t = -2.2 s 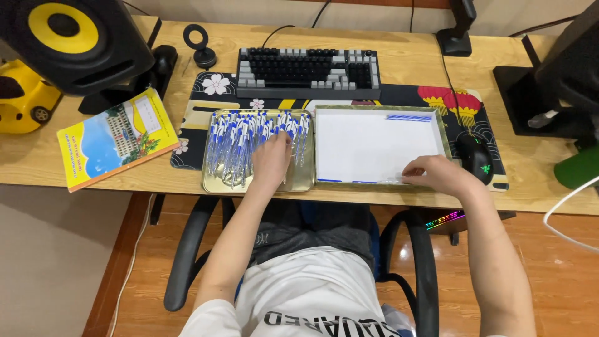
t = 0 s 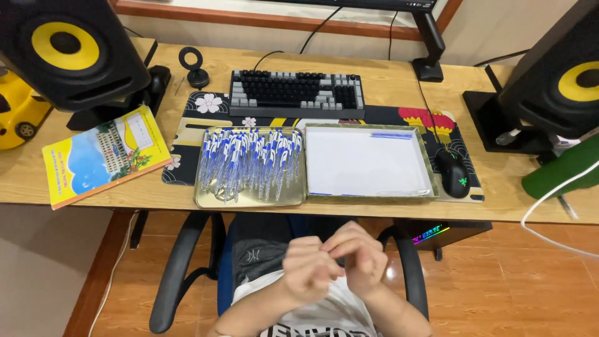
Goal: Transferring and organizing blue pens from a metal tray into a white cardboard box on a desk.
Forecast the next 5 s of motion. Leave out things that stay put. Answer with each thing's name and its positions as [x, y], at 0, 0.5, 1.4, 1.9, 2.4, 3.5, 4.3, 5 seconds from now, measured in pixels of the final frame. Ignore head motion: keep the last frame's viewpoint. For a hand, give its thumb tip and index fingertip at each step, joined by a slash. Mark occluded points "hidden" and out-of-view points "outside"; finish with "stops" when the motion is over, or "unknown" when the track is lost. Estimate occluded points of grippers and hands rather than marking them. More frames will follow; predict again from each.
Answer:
blue and white clear pen: hidden hidden hidden [311, 175] [352, 200] hidden hidden hidden
left hand: [337, 272]/[340, 279] [352, 272]/[365, 283] [282, 175]/[278, 171] [305, 190]/[305, 181] [287, 176]/[284, 168] [299, 198]/[301, 186] [305, 197]/[309, 188] [297, 194]/[306, 191]
right hand: [342, 253]/[328, 249] [316, 320]/[310, 299] [398, 188]/[395, 195] [344, 185]/[334, 185] [357, 191]/[368, 166] [383, 143]/[380, 141] [364, 190]/[370, 195] [393, 144]/[393, 142]

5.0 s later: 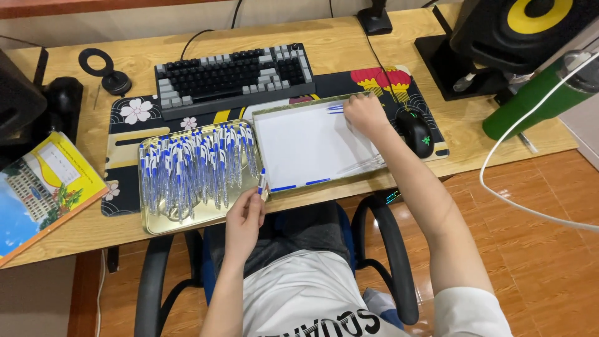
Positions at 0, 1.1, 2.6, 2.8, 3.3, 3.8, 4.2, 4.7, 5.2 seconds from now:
blue and white clear pen: [260, 185] [289, 205] [104, 112] [106, 100] [109, 91] [212, 174] [244, 196] [244, 171] [290, 198]
left hand: [256, 197]/[266, 190] [280, 208]/[269, 196] [98, 131]/[104, 126] [93, 112]/[105, 111] [98, 100]/[104, 101] [219, 171]/[212, 164] [255, 200]/[256, 186] [242, 177]/[257, 163] [288, 199]/[286, 187]
right hand: [352, 112]/[351, 110] [287, 211]/[281, 206] [354, 106]/[359, 102] [349, 106]/[354, 103] [344, 108]/[345, 99] [308, 164]/[296, 157] [321, 179]/[311, 180] [327, 180]/[317, 176] [300, 203]/[295, 200]

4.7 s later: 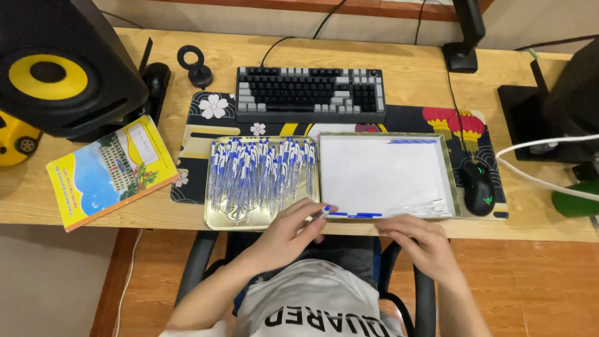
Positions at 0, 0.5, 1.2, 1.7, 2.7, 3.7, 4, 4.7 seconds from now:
blue and white clear pen: [320, 213] [351, 242] [350, 268] [344, 266] hidden [332, 215] [340, 200] [421, 166]
left hand: [318, 221]/[332, 208] [348, 241]/[348, 228] [334, 261]/[340, 246] [329, 259]/[337, 246] [341, 257]/[348, 255] [295, 222]/[299, 217] [320, 229]/[321, 221] [330, 234]/[330, 225]
right hand: [391, 236]/[381, 228] [361, 251]/[357, 248] [359, 277]/[357, 274] [353, 277]/[352, 275] [377, 218]/[376, 213] [362, 202]/[353, 202] [338, 211]/[339, 206] [412, 175]/[413, 167]

